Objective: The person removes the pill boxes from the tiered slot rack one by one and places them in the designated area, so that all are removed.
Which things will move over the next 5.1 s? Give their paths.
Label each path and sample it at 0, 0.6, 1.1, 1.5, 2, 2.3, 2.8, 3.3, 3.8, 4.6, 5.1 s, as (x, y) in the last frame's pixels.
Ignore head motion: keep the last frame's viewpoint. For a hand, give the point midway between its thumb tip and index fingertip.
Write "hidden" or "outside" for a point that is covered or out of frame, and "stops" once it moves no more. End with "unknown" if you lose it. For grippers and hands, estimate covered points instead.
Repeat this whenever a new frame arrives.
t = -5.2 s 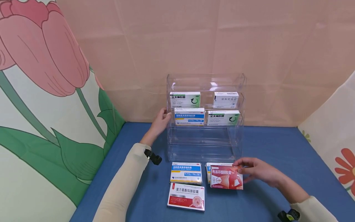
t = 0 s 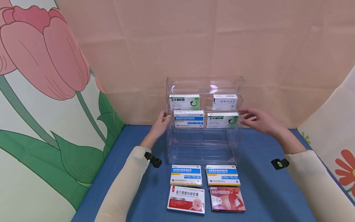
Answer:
white and green pill box: (222, 120) (222, 120) (222, 120) (222, 120) (222, 121) (222, 120) (223, 112) (225, 108) (234, 117) (248, 133) (259, 142)
right hand: (236, 117) (232, 113) (226, 114) (222, 116) (222, 117) (222, 116) (225, 110) (232, 107) (240, 115) (254, 129) (266, 138)

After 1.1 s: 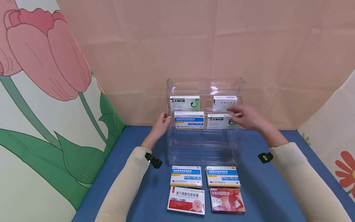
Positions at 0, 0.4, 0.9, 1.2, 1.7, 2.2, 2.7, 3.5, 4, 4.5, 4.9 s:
white and green pill box: (222, 121) (222, 121) (222, 122) (222, 121) (223, 113) (225, 109) (234, 118) (247, 133) (259, 143) (265, 156) (264, 160)
right hand: (226, 115) (222, 117) (222, 118) (222, 117) (225, 111) (232, 108) (240, 116) (254, 130) (265, 139) (268, 150) (266, 154)

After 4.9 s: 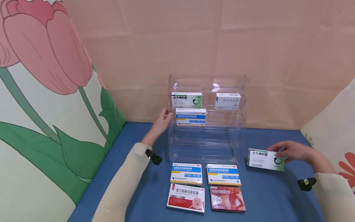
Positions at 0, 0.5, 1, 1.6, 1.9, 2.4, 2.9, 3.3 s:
right hand: (269, 154) (264, 154) (266, 150) (264, 135) (257, 130) (244, 124) (230, 119) (221, 117)

